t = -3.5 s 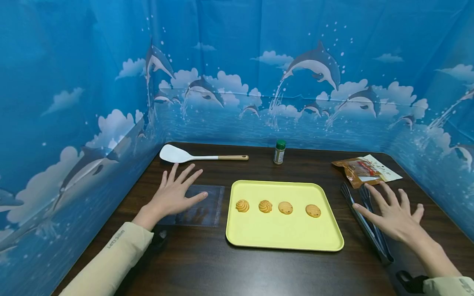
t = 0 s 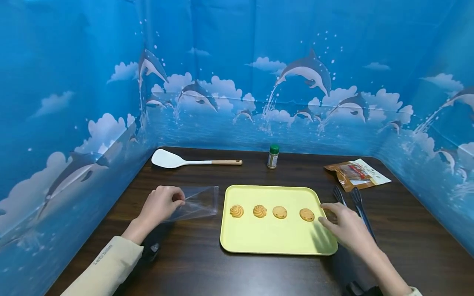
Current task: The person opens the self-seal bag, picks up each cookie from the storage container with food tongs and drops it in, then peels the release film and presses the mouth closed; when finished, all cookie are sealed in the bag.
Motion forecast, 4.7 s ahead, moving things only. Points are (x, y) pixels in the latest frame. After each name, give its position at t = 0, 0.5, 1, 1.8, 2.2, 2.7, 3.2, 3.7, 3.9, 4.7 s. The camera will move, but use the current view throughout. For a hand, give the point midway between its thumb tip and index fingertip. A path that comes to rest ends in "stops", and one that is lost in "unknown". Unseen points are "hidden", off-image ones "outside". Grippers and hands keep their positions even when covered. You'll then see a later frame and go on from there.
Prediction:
metal food tongs: (358, 212) hidden hidden (266, 221) (263, 221) (253, 217) (232, 218) (224, 216) (226, 215) (264, 210)
swirled butter cookie: (236, 211) (236, 211) (236, 211) (236, 211) (237, 211) (228, 204) (208, 210) (196, 209) (195, 208) (192, 208)
left hand: (179, 203) (178, 202) (178, 204) (181, 204) (181, 203) (181, 204) (183, 206) (187, 206) (188, 206) (184, 205)

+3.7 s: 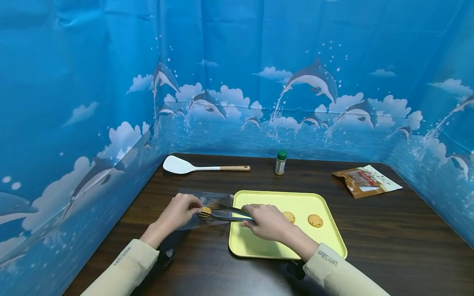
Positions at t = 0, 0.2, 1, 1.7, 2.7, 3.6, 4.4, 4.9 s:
metal food tongs: (233, 214) (233, 214) (270, 211) (296, 222) (256, 216) (234, 215) (288, 218) (316, 224)
swirled butter cookie: (267, 216) (267, 216) (267, 216) (267, 215) (229, 212) (207, 214) stops
right hand: (236, 218) (236, 217) (277, 218) (304, 231) (262, 220) (240, 218) (297, 226) (325, 235)

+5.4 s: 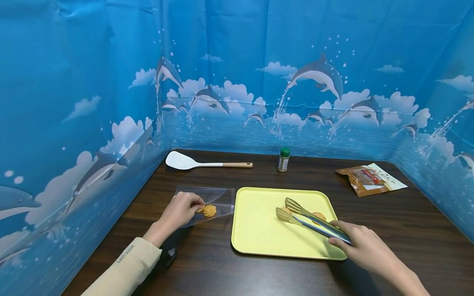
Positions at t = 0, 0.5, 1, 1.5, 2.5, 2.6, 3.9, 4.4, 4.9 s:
metal food tongs: (313, 221) (288, 212) (257, 211) (240, 212) (278, 213) (284, 213) (346, 231) (332, 223) (292, 212)
round chip cookie: (284, 213) (259, 204) (230, 208) (216, 210) stops
round chip cookie: (318, 218) (318, 218) (318, 218) (318, 218) hidden hidden (317, 218) (303, 211) (265, 202)
right hand: (323, 232) (295, 221) (263, 216) (246, 216) (287, 223) (292, 224) (354, 242) (339, 235) (300, 221)

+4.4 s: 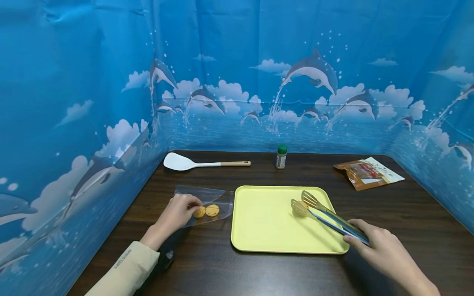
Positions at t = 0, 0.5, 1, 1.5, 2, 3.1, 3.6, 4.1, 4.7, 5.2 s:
metal food tongs: (330, 219) (289, 210) (253, 211) (238, 213) (231, 214) (335, 218) (366, 218) (372, 229) stops
round chip cookie: (212, 210) (212, 210) (212, 210) (205, 210) (197, 214) stops
round chip cookie: (301, 207) (263, 200) (231, 207) (219, 211) (210, 212) stops
right hand: (338, 230) (298, 217) (262, 216) (248, 217) (237, 218) (341, 227) (376, 234) (355, 216) (253, 194) (224, 194)

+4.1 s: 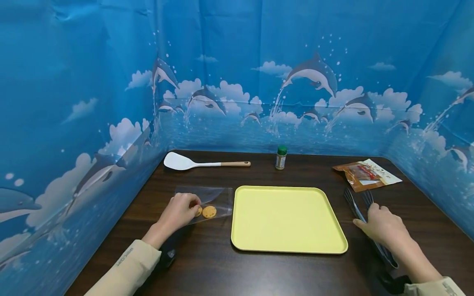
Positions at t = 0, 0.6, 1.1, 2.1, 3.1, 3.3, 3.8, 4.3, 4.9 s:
thin clear release film strip: hidden hidden hidden hidden hidden (227, 213) (224, 241) (283, 260) (350, 233)
left hand: (195, 206) (195, 205) (199, 204) (215, 189) (204, 180) (204, 177) (204, 174) (203, 178) (204, 180)
right hand: (354, 216) (254, 194) (224, 194) (215, 189) (224, 211) (230, 225) (229, 276) (283, 241) (345, 205)

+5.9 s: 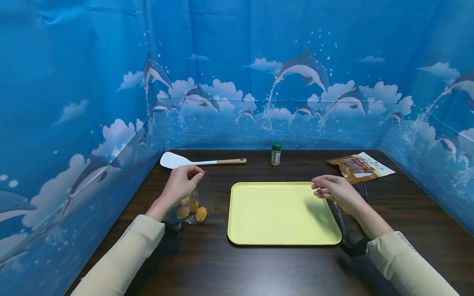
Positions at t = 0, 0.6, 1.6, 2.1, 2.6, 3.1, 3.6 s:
clear self-seal bag: (192, 202) (207, 192) (239, 194) (238, 194) (240, 198) (240, 196) hidden
round chip cookie: (201, 214) (220, 201) hidden hidden hidden hidden hidden
left hand: (198, 174) (201, 161) (210, 174) (209, 178) (208, 182) (212, 182) unknown
right hand: (307, 180) (222, 200) (251, 179) (254, 174) (257, 179) (254, 179) unknown

